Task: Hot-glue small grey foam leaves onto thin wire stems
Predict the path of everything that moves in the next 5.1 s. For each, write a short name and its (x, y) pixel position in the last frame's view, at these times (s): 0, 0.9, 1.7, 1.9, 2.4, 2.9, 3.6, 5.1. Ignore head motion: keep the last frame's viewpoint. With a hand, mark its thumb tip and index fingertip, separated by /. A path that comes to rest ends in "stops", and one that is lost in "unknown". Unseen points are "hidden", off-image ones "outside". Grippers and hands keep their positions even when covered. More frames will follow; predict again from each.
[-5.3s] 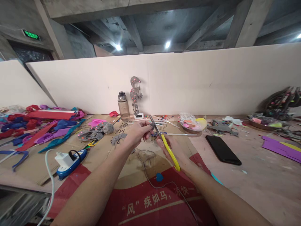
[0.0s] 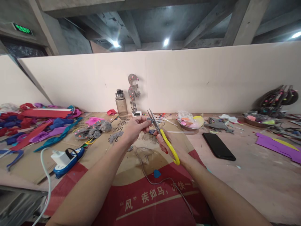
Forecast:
scissors with yellow and red handles: hidden (173, 128) (165, 134) (163, 135) (162, 136) stops
small grey foam cutout: (150, 121) (159, 132) (152, 121) (151, 121) (152, 122) (151, 122) (151, 122) (148, 121)
left hand: (152, 121)/(150, 124) (157, 132)/(156, 133) (154, 122)/(152, 125) (154, 121)/(151, 124) (154, 123)/(151, 125) (152, 123)/(150, 125) (153, 122)/(151, 124) (151, 123)/(144, 127)

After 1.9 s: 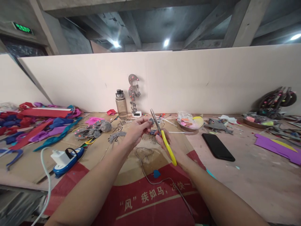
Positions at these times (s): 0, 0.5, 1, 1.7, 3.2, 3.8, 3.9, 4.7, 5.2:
scissors with yellow and red handles: (163, 136) (162, 136) (161, 136) (162, 137) (161, 138) (163, 136) (163, 136) (172, 133) (173, 133)
small grey foam cutout: (151, 121) (152, 122) (151, 122) (151, 123) (148, 121) (148, 122) (148, 122) (158, 132) (160, 128)
left hand: (154, 122)/(152, 124) (154, 123)/(152, 125) (152, 123)/(150, 126) (153, 123)/(152, 124) (151, 123)/(144, 128) (151, 126)/(149, 125) (151, 125)/(149, 126) (157, 134)/(162, 131) (160, 128)/(159, 131)
right hand: (156, 137)/(156, 135) (155, 138)/(156, 137) (155, 138)/(156, 139) (155, 138)/(157, 139) (154, 139)/(157, 141) (155, 137)/(155, 138) (156, 136)/(156, 137) (160, 134)/(164, 129) (162, 131)/(163, 129)

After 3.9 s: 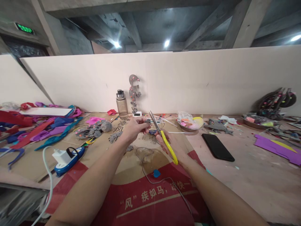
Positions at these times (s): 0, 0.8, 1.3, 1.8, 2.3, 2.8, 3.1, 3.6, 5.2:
scissors with yellow and red handles: (163, 136) (173, 133) (173, 133) (176, 131) (169, 132) (165, 135) (162, 136) stops
small grey foam cutout: (148, 122) (159, 132) (160, 128) (160, 131) (153, 125) (152, 123) stops
left hand: (152, 125)/(149, 126) (158, 134)/(162, 131) (160, 128)/(159, 131) (161, 131)/(158, 134) (156, 125)/(152, 128) (153, 124)/(149, 126) (152, 124)/(148, 126) (152, 124)/(148, 126) (154, 122)/(150, 125)
right hand: (156, 136)/(156, 136) (160, 134)/(164, 129) (162, 131)/(163, 129) (163, 130)/(169, 126) (159, 131)/(161, 129) unknown

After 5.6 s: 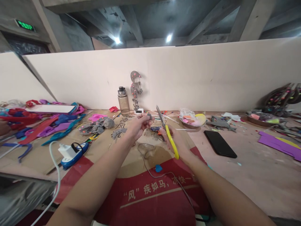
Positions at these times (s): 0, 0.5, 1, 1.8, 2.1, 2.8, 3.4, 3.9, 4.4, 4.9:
scissors with yellow and red handles: (167, 131) (183, 133) (186, 144) (180, 146) stops
small grey foam cutout: (150, 117) (142, 121) (123, 124) (123, 125) (124, 126) (129, 130) (130, 129) stops
left hand: (151, 117)/(148, 118) (143, 121)/(143, 120) (124, 125)/(121, 125) (124, 126)/(122, 125) (124, 127)/(123, 125) (128, 130)/(128, 130) (129, 129)/(130, 129) (129, 127)/(129, 129) stops
right hand: (159, 130)/(162, 134) (177, 131)/(180, 131) (188, 145)/(189, 141) (130, 145)/(131, 142) (133, 142)/(135, 137) (128, 134)/(128, 128) (129, 128)/(130, 131) (130, 130)/(129, 131) (133, 125)/(132, 128) (130, 128)/(132, 129)

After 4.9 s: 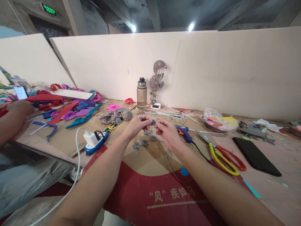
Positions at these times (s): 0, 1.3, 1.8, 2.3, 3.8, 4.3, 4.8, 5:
scissors with yellow and red handles: (218, 153) (218, 151) (212, 150) (215, 136) (189, 135) stops
small grey foam cutout: (153, 122) (177, 124) (173, 121) (175, 123) stops
left hand: (154, 121)/(151, 124) (181, 123)/(176, 124) (176, 122)/(172, 122) (179, 121)/(172, 123) (179, 126)/(176, 124) (181, 127)/(177, 127) stops
right hand: (156, 123)/(157, 125) (210, 138)/(209, 134) (217, 151)/(215, 142) (216, 142)/(210, 126) (189, 138)/(185, 129) stops

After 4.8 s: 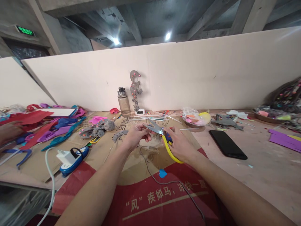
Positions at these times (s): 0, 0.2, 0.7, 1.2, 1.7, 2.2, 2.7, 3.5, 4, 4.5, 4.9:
scissors with yellow and red handles: (166, 138) (165, 138) (165, 139) (165, 139) (167, 136) (183, 137) (187, 136) (192, 139) stops
small grey foam cutout: (149, 129) (148, 130) (149, 130) (149, 129) (151, 129) (151, 130) (147, 127) (137, 119) (120, 133) (120, 140) (123, 144)
left hand: (154, 128)/(152, 131) (154, 130)/(152, 131) (156, 130)/(153, 132) (156, 130)/(154, 133) (154, 130)/(152, 132) (153, 130)/(152, 131) (147, 128)/(146, 125) (138, 121)/(136, 120) (123, 132)/(119, 133) (122, 141)/(119, 140) (122, 144)/(120, 144)
right hand: (165, 140)/(162, 131) (166, 141)/(162, 132) (165, 141)/(162, 132) (166, 141)/(162, 133) (164, 137)/(163, 132) (184, 136)/(184, 135) (189, 138)/(189, 135) (170, 138)/(168, 138) (131, 150)/(130, 149) (126, 152)/(130, 149) (127, 150)/(131, 148)

